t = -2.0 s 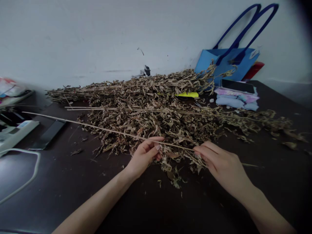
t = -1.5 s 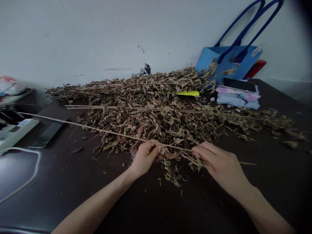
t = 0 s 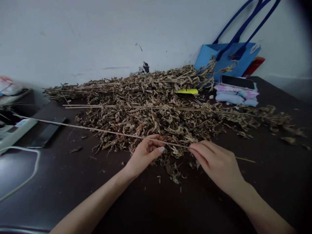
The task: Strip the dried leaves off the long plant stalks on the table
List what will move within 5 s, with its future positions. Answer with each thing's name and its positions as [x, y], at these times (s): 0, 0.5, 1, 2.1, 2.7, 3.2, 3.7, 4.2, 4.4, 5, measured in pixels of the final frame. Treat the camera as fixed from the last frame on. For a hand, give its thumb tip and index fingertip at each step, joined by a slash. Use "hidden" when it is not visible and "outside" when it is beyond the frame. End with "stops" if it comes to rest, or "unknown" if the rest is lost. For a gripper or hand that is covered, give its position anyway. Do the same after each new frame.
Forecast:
long bare plant stalk: [136, 136] [135, 141] [135, 139] [139, 140] [136, 143] [135, 144] [135, 146] [137, 144] [135, 146] [134, 147]
left hand: [164, 148]/[164, 144] [168, 149]/[168, 157] [166, 152]/[166, 157] [165, 171]/[162, 174] [168, 161]/[168, 158] [167, 156]/[169, 152] [167, 154]/[169, 163] [170, 159]/[172, 159] [167, 154]/[174, 155] [167, 153]/[172, 162]
right hand: [193, 151]/[190, 149] [187, 154]/[183, 154] [185, 156]/[182, 156] [192, 154]/[190, 154] [187, 158]/[184, 155] [185, 159]/[182, 156] [181, 162]/[177, 159] [183, 160]/[179, 157] [182, 161]/[177, 158] [180, 162]/[177, 162]

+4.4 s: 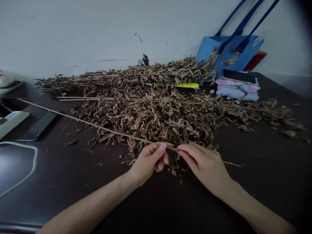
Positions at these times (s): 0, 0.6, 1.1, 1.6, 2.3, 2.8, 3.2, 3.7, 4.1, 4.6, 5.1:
left hand: [167, 145]/[174, 147] [168, 144]/[173, 154] [167, 145]/[170, 149] [168, 145]/[168, 158] [168, 151]/[167, 156] [167, 151]/[168, 159] [166, 153]/[174, 150] [168, 153]/[174, 146] [167, 144]/[172, 150] [168, 146]/[173, 154] [167, 146]/[171, 152]
right hand: [183, 152]/[178, 150] [181, 154]/[177, 154] [182, 153]/[178, 149] [183, 152]/[177, 152] [187, 148]/[182, 149] [188, 148]/[182, 150] [187, 148]/[182, 150] [188, 148]/[182, 149] [184, 150]/[179, 153] [183, 151]/[181, 158] [186, 153]/[176, 154]

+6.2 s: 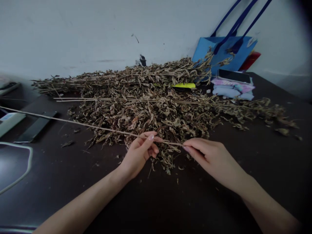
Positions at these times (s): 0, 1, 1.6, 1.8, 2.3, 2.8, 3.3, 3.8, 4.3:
left hand: [154, 136]/[158, 135] [164, 147]/[167, 149] [163, 151]/[167, 148] [161, 151]/[166, 149] [163, 145]/[166, 140] [160, 141]/[162, 148] [159, 142]/[164, 143] [151, 137]/[157, 141] [159, 142]/[165, 139]
right hand: [187, 147]/[183, 148] [179, 153]/[176, 153] [178, 153]/[174, 155] [176, 154]/[172, 155] [181, 148]/[176, 153] [183, 145]/[177, 151] [181, 157]/[179, 160] [194, 160]/[186, 139] [175, 151]/[168, 144]

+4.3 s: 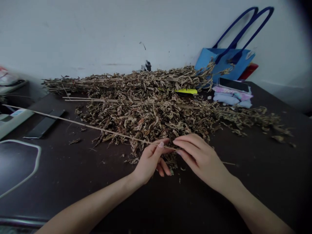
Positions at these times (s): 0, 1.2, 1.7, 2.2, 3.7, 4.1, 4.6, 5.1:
long plant stalk with dried leaves: [173, 104] [173, 104] [173, 104] [173, 104] [177, 91] [182, 72] outside outside
left hand: [164, 143]/[169, 141] [171, 155]/[177, 154] [173, 156]/[178, 155] [170, 158]/[176, 156] [152, 107]/[152, 100] [155, 110]/[152, 106] [155, 112]/[153, 107] [156, 109]/[153, 101]

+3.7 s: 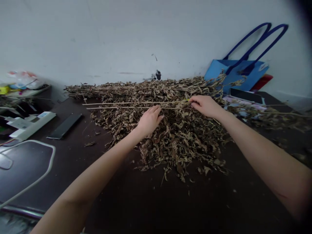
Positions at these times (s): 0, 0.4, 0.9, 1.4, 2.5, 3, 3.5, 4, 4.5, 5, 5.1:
long plant stalk with dried leaves: [188, 102] [194, 85] [264, 21] [240, 22] [191, 140] [181, 150] [189, 146] [194, 135] [190, 136] [193, 138] [193, 139]
left hand: [163, 116]/[163, 110] [166, 119]/[162, 114] [166, 120]/[162, 116] [166, 118]/[164, 110] [148, 131]/[153, 133] [164, 145]/[169, 148] [174, 158]/[178, 158] [119, 118]/[122, 123] [122, 118]/[123, 115] [130, 121]/[128, 123] [131, 122]/[129, 126]
right hand: [192, 104]/[188, 105] [202, 92]/[198, 90] [261, 37]/[253, 32] [258, 38]/[243, 37] [224, 148]/[216, 130] [192, 159]/[184, 148] [203, 151]/[194, 144] [213, 144]/[205, 136] [211, 144]/[203, 137] [207, 143]/[207, 141] [207, 143]/[207, 141]

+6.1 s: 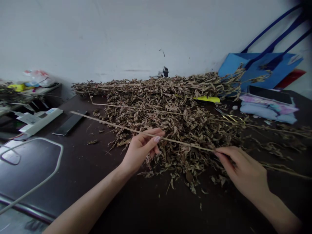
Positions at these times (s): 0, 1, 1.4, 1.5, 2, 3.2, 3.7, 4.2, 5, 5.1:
long plant stalk with dried leaves: [201, 148] [200, 151] [200, 151] [199, 151] [194, 159] [188, 167] [190, 165] [193, 145] [183, 145] [179, 149]
left hand: [161, 138]/[163, 132] [161, 142]/[166, 137] [160, 139]/[161, 132] [162, 142]/[161, 129] [177, 156]/[180, 149] [180, 158]/[177, 161] [183, 167]/[183, 157] [160, 138]/[162, 140] [155, 132]/[156, 130] [162, 138]/[163, 137]
right hand: [218, 154]/[215, 151] [216, 157]/[212, 154] [214, 158]/[212, 154] [215, 158]/[212, 154] [215, 166]/[205, 159] [214, 174]/[197, 167] [210, 170]/[199, 162] [249, 152]/[237, 141] [220, 160]/[215, 157] [215, 163]/[211, 160]

